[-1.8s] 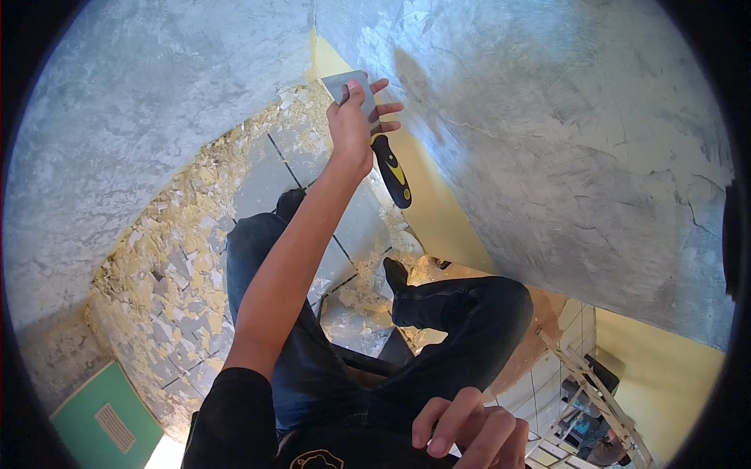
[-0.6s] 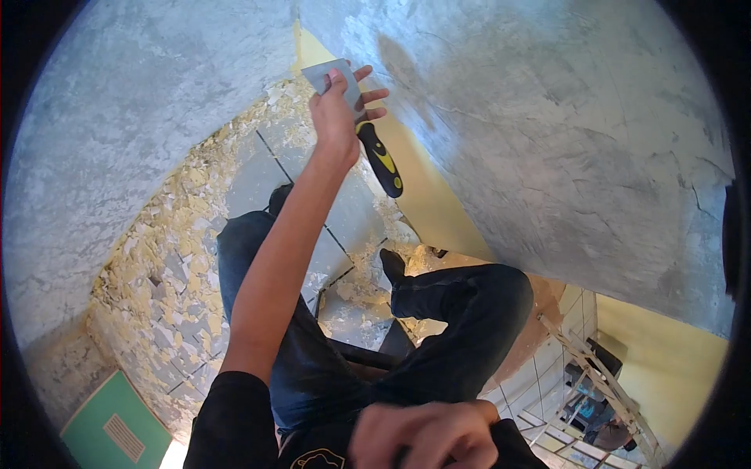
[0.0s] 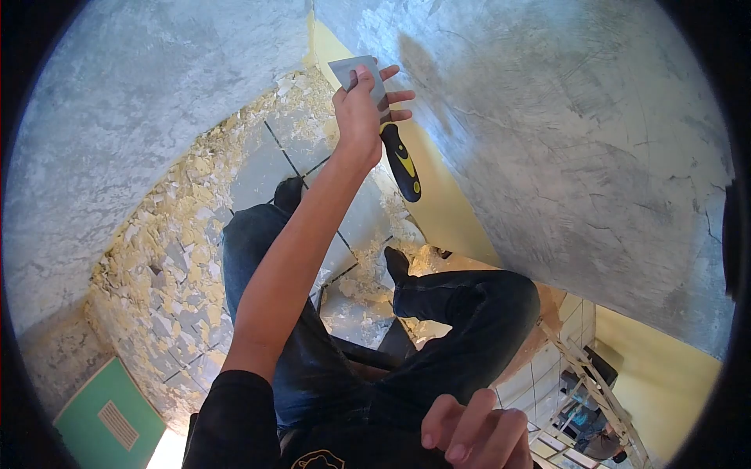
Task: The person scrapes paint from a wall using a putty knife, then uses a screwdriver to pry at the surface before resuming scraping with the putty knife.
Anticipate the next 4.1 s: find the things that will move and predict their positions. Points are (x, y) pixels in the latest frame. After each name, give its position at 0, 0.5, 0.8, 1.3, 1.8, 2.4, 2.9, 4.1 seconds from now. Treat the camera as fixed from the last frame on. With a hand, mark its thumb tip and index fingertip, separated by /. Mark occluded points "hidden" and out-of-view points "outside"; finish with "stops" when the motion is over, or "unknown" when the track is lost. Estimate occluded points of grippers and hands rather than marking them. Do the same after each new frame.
putty knife with black and yellow handle: (387, 125) (387, 125) (388, 124) (388, 124) (388, 124) (390, 129) (387, 130) (448, 209)
right hand: outside outside outside outside outside (508, 465)/outside outside (443, 231)/(458, 197)

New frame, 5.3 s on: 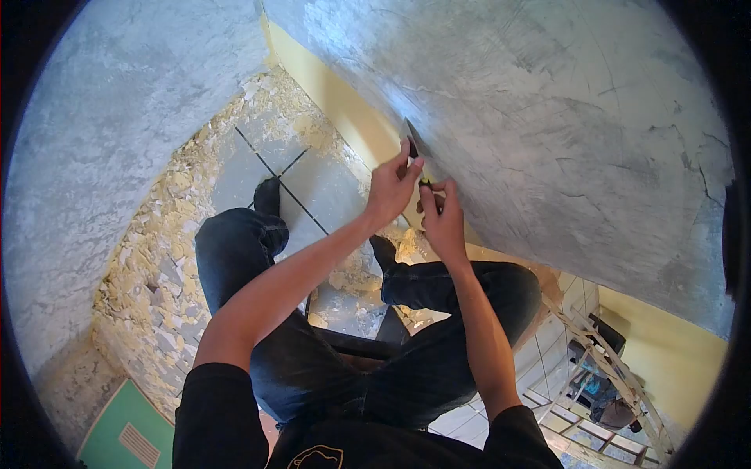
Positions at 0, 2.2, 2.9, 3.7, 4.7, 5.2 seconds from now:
putty knife with black and yellow handle: (422, 178) (315, 153) (410, 162) (421, 184) (424, 181) (422, 170)
left hand: (418, 162)/(405, 140) (312, 114)/(326, 106) (400, 132)/(400, 122) (426, 179)/(407, 151) (428, 177)/(415, 153) (425, 171)/(415, 146)
right hand: (424, 191)/(431, 193) (138, 443)/(98, 413) (408, 199)/(426, 158) (423, 194)/(420, 174) (430, 192)/(428, 175) (423, 191)/(426, 172)

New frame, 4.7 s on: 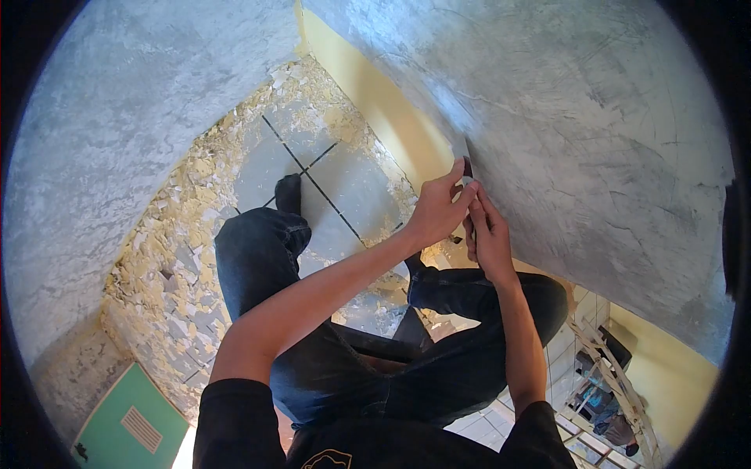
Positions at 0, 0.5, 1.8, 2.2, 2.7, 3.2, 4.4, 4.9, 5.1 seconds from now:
putty knife with black and yellow handle: (468, 190) (466, 178) (470, 196) (466, 185) (467, 184) (461, 173) stops
left hand: (475, 188)/(461, 161) (470, 181)/(460, 153) (469, 183)/(460, 152) (468, 180)/(457, 148) (465, 170)/(456, 142) (464, 168)/(455, 141) (465, 163)/(457, 142) (462, 160)/(452, 131) (457, 155)/(450, 128)
right hand: (474, 202)/(472, 184) (465, 200)/(468, 180) (464, 204)/(473, 180) (462, 200)/(471, 178) (462, 196)/(471, 173) (459, 194)/(471, 168) (462, 191)/(470, 165) (456, 190)/(465, 164) (453, 189)/(463, 162)

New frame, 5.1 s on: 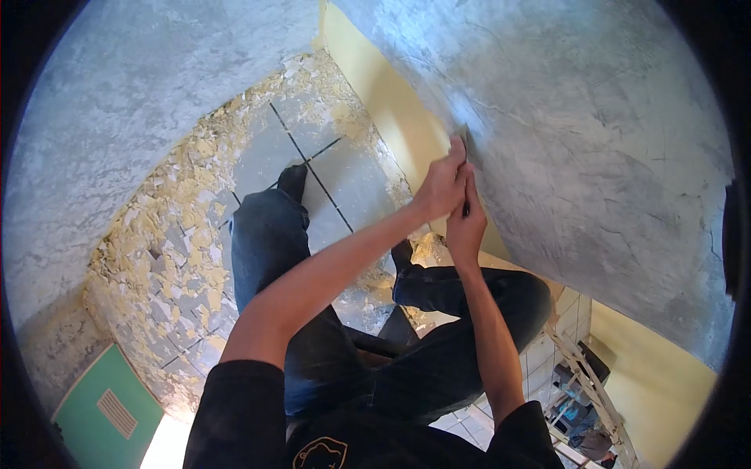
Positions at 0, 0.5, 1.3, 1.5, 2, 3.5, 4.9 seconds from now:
putty knife with black and yellow handle: (466, 172) (463, 170) (461, 166) (462, 172) (457, 168) (458, 171) (475, 230)
left hand: (465, 159)/(461, 133) (464, 160)/(455, 133) (463, 160)/(455, 131) (462, 160)/(455, 131) (460, 162)/(454, 133) (462, 158)/(455, 123) (456, 200)/(458, 193)
right hand: (458, 190)/(469, 166) (457, 186)/(470, 161) (455, 186)/(467, 162) (451, 184)/(465, 161) (446, 186)/(462, 163) (443, 185)/(461, 162) (473, 240)/(476, 222)

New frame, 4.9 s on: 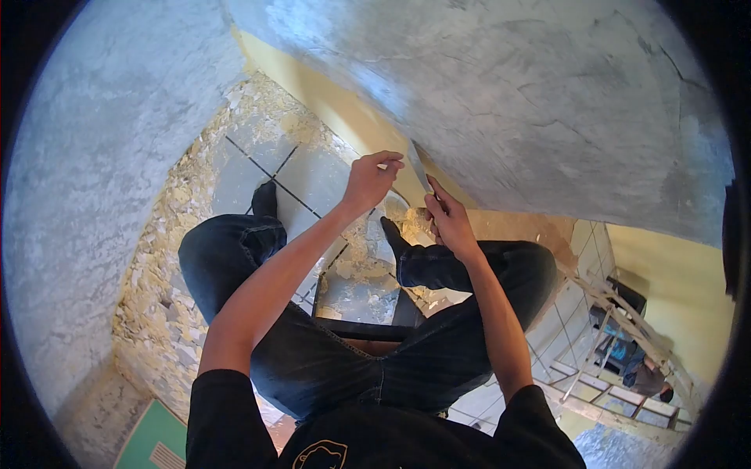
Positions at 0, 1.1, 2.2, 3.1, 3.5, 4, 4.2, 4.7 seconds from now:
putty knife with black and yellow handle: (428, 188) (457, 300) (427, 224) (446, 233) (467, 237) (463, 233) (465, 238) (459, 247)
dark stool with brown seat: (366, 333) (366, 333) (366, 321) (395, 318) (412, 303) (435, 322) (435, 322) (416, 315)
left hand: (397, 163)/(400, 157) (371, 163)/(372, 163) (394, 322)/(380, 323) (459, 343)/(456, 339) (470, 326)/(467, 323) (467, 278)/(461, 276) (463, 250)/(453, 251) (433, 286)/(415, 290)
right hand: (428, 198)/(429, 179) (455, 315)/(458, 292) (422, 234)/(425, 216) (449, 244)/(447, 230) (467, 247)/(465, 233) (465, 244)/(461, 228) (468, 248)/(462, 229) (465, 254)/(458, 240)

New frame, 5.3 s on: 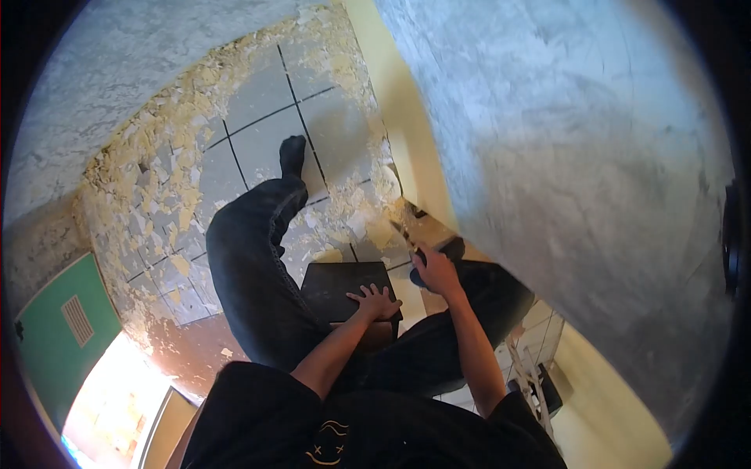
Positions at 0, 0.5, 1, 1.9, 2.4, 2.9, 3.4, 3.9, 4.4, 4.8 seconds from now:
putty knife with black and yellow handle: (414, 247) (444, 272) (456, 281) (449, 275) (445, 276) (444, 272) (444, 278) (444, 276) (443, 269) (444, 277)
dark stool with brown seat: (352, 305) (374, 323) stops
left hand: (400, 300)/(383, 286) (405, 271)/(399, 266) (462, 272)/(458, 243) (459, 270)/(458, 240) (457, 269)/(456, 240) (455, 265)/(453, 243) (455, 264)/(453, 241) (455, 261)/(452, 236) (456, 255)/(452, 229) (454, 264)/(453, 240)
right hand: (416, 259)/(417, 241) (442, 284)/(446, 264) (455, 294)/(460, 270) (449, 287)/(453, 266) (447, 286)/(451, 264) (446, 282)/(450, 260) (446, 284)/(449, 263) (446, 284)/(450, 262) (446, 276)/(449, 255) (446, 278)/(431, 281)

